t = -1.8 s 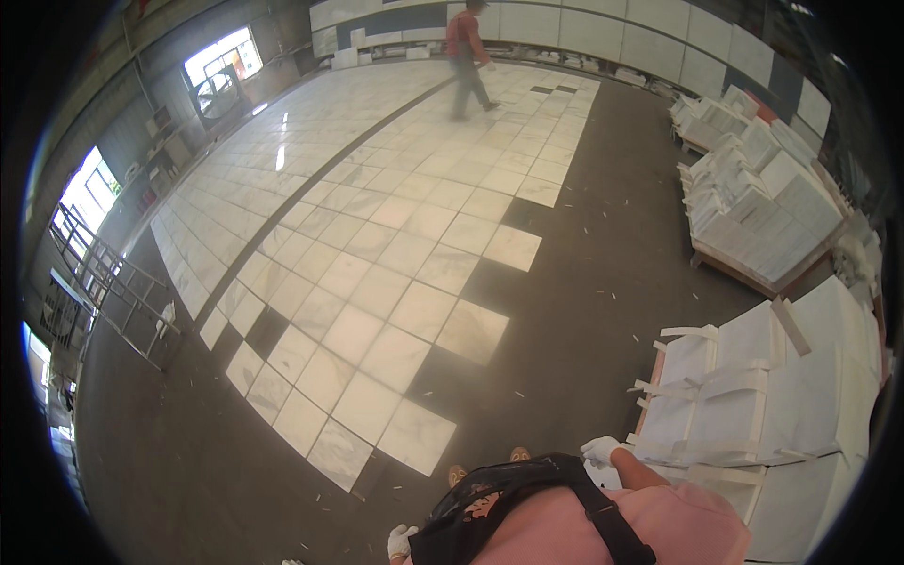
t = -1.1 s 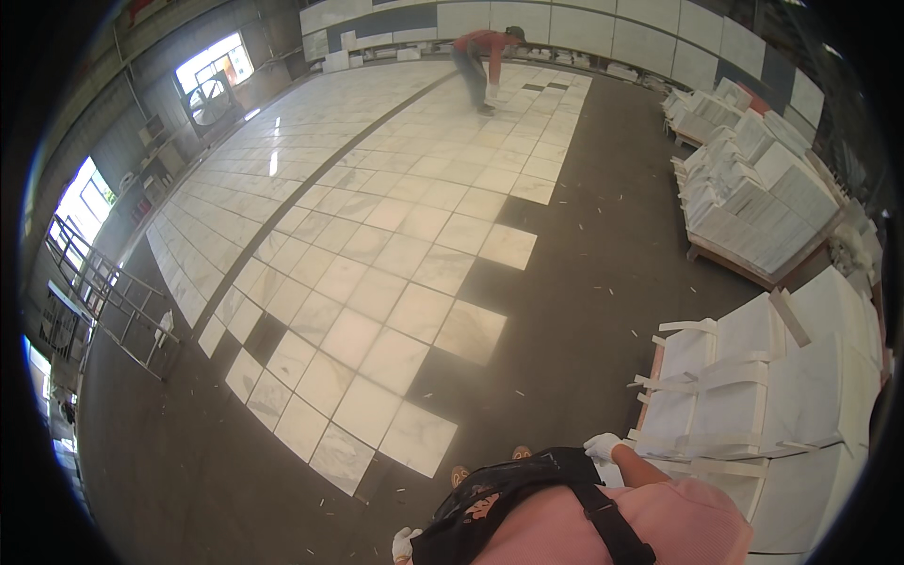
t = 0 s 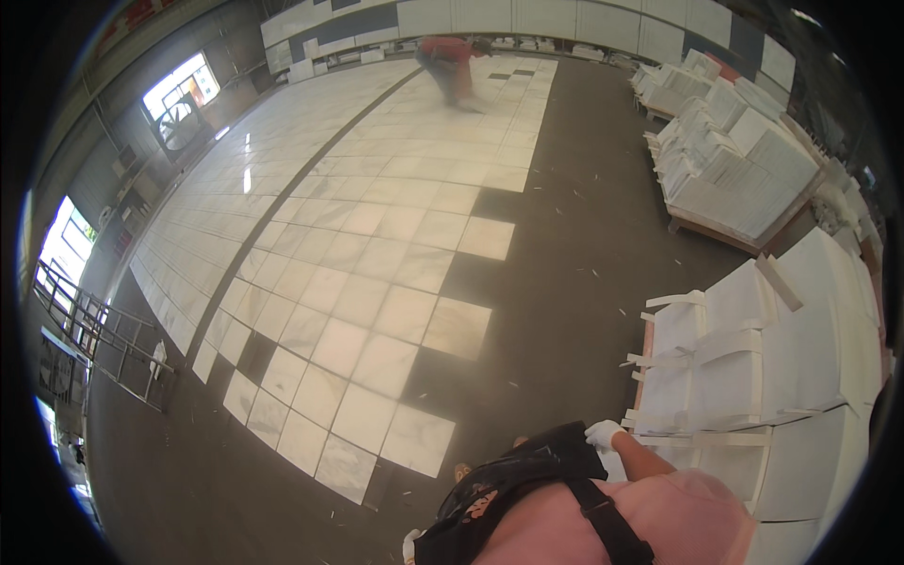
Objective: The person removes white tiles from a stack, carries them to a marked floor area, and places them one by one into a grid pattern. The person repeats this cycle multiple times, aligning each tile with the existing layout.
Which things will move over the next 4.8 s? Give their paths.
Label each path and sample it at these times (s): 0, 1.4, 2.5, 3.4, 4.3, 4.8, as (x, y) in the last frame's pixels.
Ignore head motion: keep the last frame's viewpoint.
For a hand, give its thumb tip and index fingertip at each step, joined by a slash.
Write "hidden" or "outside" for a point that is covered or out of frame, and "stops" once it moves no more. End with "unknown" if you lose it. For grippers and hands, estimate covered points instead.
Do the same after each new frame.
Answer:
bunch of white marble tiles: hidden hidden (767, 564) (767, 564) outside outside
left hand: (428, 527)/(430, 522) (406, 511)/(401, 506) (493, 434)/(492, 434) (722, 462)/(727, 447) unknown
right hand: (587, 446)/(591, 447) (615, 497)/(611, 498) outside unknown

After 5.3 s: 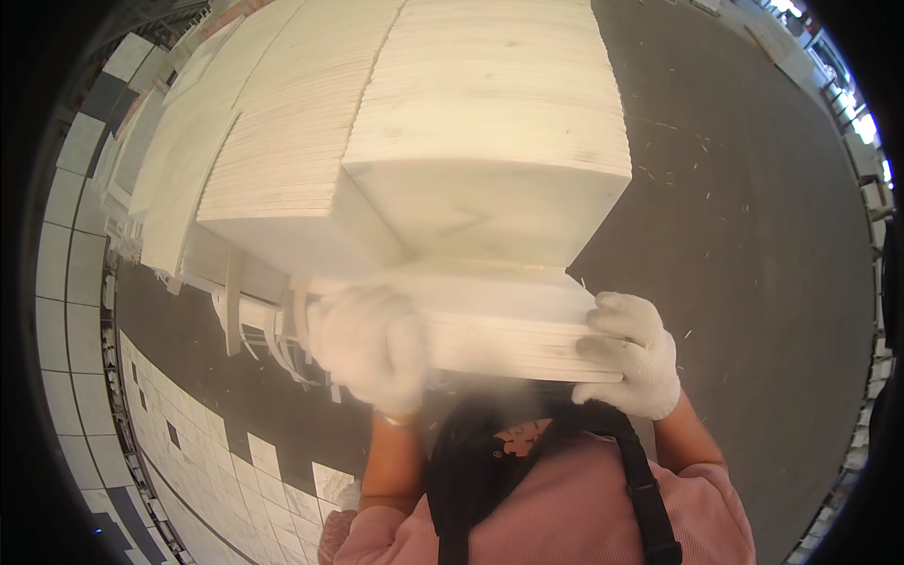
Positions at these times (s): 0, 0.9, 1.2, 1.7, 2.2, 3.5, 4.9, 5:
bunch of white marble tiles: (487, 339) (496, 308) (497, 318) (486, 338) (503, 327) (509, 291) stops
white marble tile with a dark zigzag vein: (480, 215) (473, 219) (471, 258) (452, 280) (461, 242) outside (535, 9) (537, 19)
left hand: (404, 313)/(406, 305) (401, 271)/(403, 266) (408, 280)/(409, 270) (416, 305)/(411, 304) (412, 300)/(408, 286) (404, 265)/(408, 273) (417, 256)/(414, 249) (417, 253)/(414, 246)
right hand: (578, 395)/(589, 343) (597, 222)/(588, 207) (591, 265)/(589, 252) (527, 288)/(528, 277) (524, 244)/(526, 222) unknown

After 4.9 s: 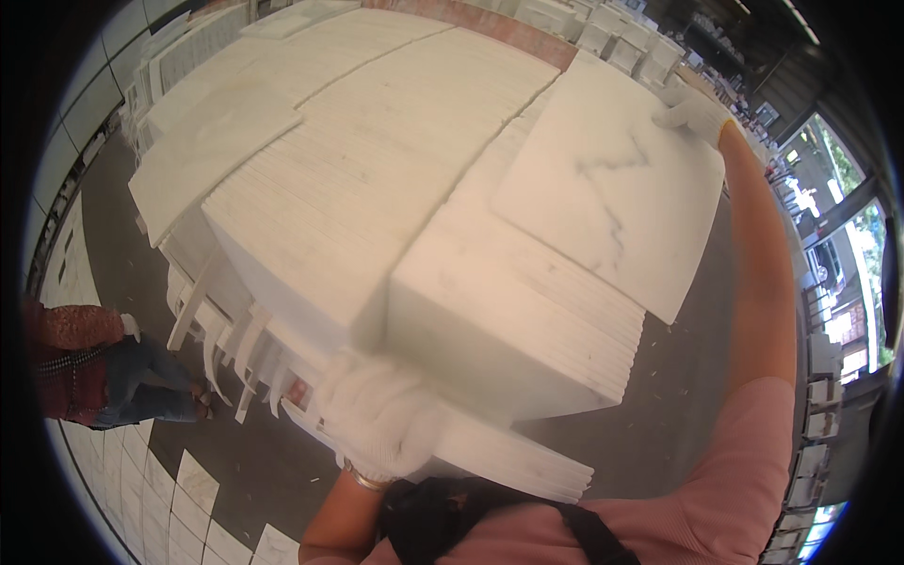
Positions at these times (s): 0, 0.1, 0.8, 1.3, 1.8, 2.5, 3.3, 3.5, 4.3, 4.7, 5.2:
bunch of white marble tiles: (477, 446) (482, 442) (493, 440) (489, 452) (468, 465) (466, 474) (467, 463) (465, 461) (472, 455) stops
white marble tile with a dark zigzag vein: (610, 186) (605, 192) (590, 208) (597, 224) stops
left hand: (423, 406)/(421, 396) (424, 403)/(422, 394) (420, 404)/(421, 396) (409, 399)/(411, 397) (409, 411)/(411, 404) (393, 441)/(396, 427) (389, 436)/(393, 422) (387, 437)/(392, 421) (395, 428)/(400, 425) (391, 427)/(397, 418) (386, 426)/(398, 419)
right hand: (658, 123)/(653, 115) (644, 131)/(640, 124) (646, 135)/(636, 116) (689, 357)/(691, 324) (597, 401)/(623, 359) (594, 420)/(604, 395) (620, 411)/(639, 382) (607, 398)/(623, 373) (615, 397)/(630, 370) (605, 410)/(615, 395) (615, 403)/(633, 374)

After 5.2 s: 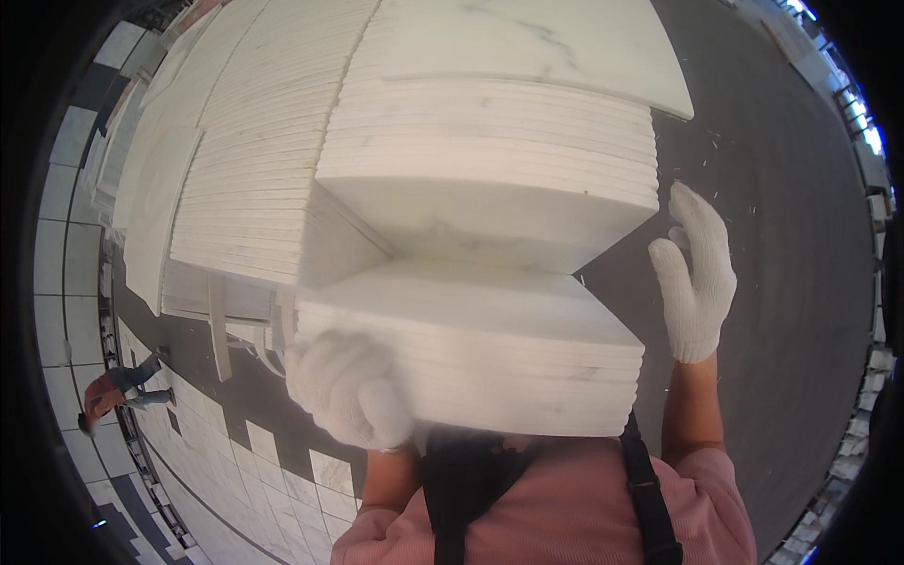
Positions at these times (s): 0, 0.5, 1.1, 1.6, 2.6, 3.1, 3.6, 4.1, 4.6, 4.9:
bunch of white marble tiles: (480, 363) (479, 363) (482, 374) (473, 362) (478, 363) (480, 355) (489, 359) (499, 302) (494, 272) (468, 277)
white marble tile with grey smudges: hidden hidden (489, 210) (489, 210) (460, 240) (441, 236) (649, 235) (818, 392) (766, 458) (724, 493)
left hand: (367, 370)/(381, 357) (368, 366)/(380, 355) (369, 366)/(381, 359) (367, 369)/(385, 363) (381, 349)/(390, 343) (382, 351)/(389, 346) (394, 359)/(387, 346) (377, 300)/(379, 294) (414, 199)/(409, 188) (480, 340)/(474, 318)
right hand: (659, 248)/(670, 203) (645, 236)/(660, 194) (616, 336)/(635, 298) (611, 354)/(619, 303) (620, 253)/(608, 222) (505, 253)/(526, 229) (740, 264)/(720, 192) (851, 395)/(864, 333) (818, 465)/(836, 412) (798, 492)/(821, 430)

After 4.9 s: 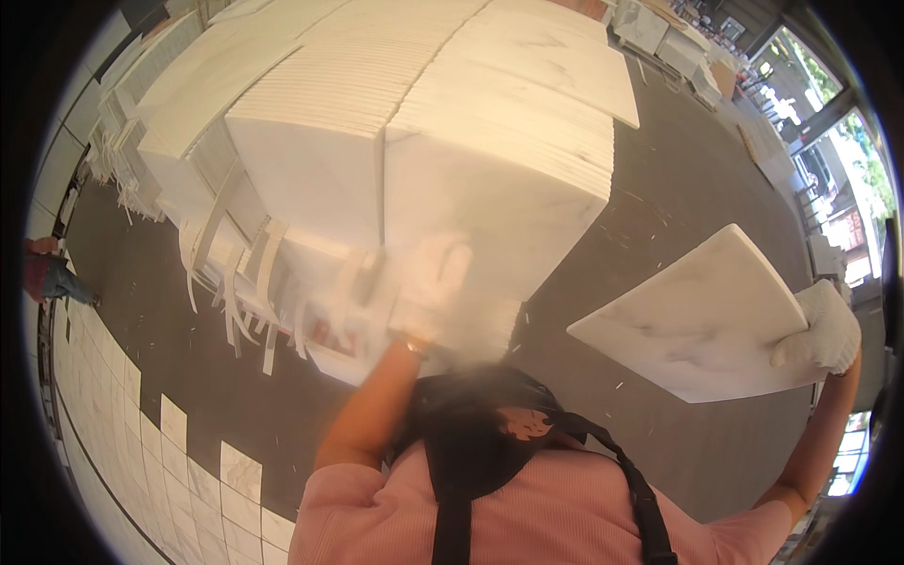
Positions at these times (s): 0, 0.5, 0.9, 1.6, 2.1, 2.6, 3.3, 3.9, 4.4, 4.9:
white marble tile with a dark zigzag vein: (554, 59) (554, 59) (554, 59) (554, 59) (554, 59) (554, 59) (518, 54) (536, 34) (476, 214) (396, 465)
white marble tile with grey smudges: (706, 325) (591, 282) (491, 244) (411, 450) (496, 524) (459, 492) (504, 436) (513, 431) (514, 475) (558, 546)
left hand: (474, 259)/(473, 240) (500, 331)/(503, 304) (356, 276)/(364, 258) (318, 475)/(316, 469) (419, 547)/(424, 533) (411, 525)/(420, 514) (444, 482)/(443, 488) (453, 478)/(450, 482) (471, 526)/(470, 523) outside
right hand: (773, 366)/(770, 321) (692, 315)/(684, 260) (598, 257)/(576, 228) (502, 432)/(475, 425) (561, 495)/(543, 486) (638, 116)/(623, 128) (584, 54)/(562, 57) (587, 40)/(560, 32) unknown

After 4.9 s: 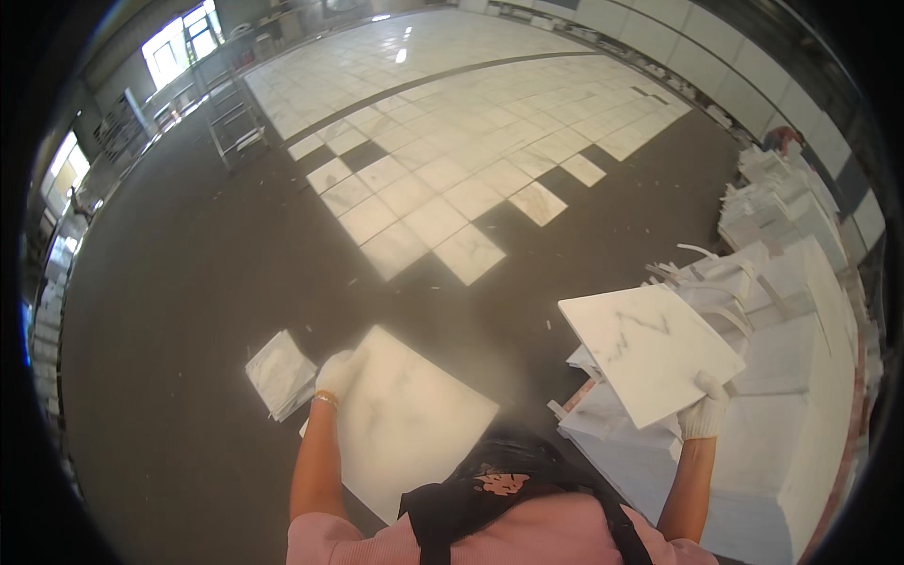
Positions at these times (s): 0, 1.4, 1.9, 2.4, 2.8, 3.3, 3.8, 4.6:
white marble tile with a dark zigzag vein: (650, 347) (396, 188) (358, 139) (362, 141) (358, 135) (352, 131) (353, 138) (367, 152)
white marble tile with grey smudges: (400, 421) (242, 263) (237, 202) (246, 166) (253, 154) (259, 154) (269, 160) (290, 154)
left hand: (365, 352)/(360, 360) (219, 230)/(224, 244) (224, 177)/(225, 190) (240, 144)/(238, 157) (246, 136)/(245, 148) (249, 146)/(248, 156) (256, 158)/(254, 170) (276, 164)/(273, 169)
right hand: (702, 380)/(700, 356) (407, 183)/(411, 182) (365, 131)/(368, 134) (372, 132)/(377, 136) (372, 130)/(371, 136) (365, 117)/(365, 122) (362, 128)/(363, 132) (374, 143)/(374, 147)

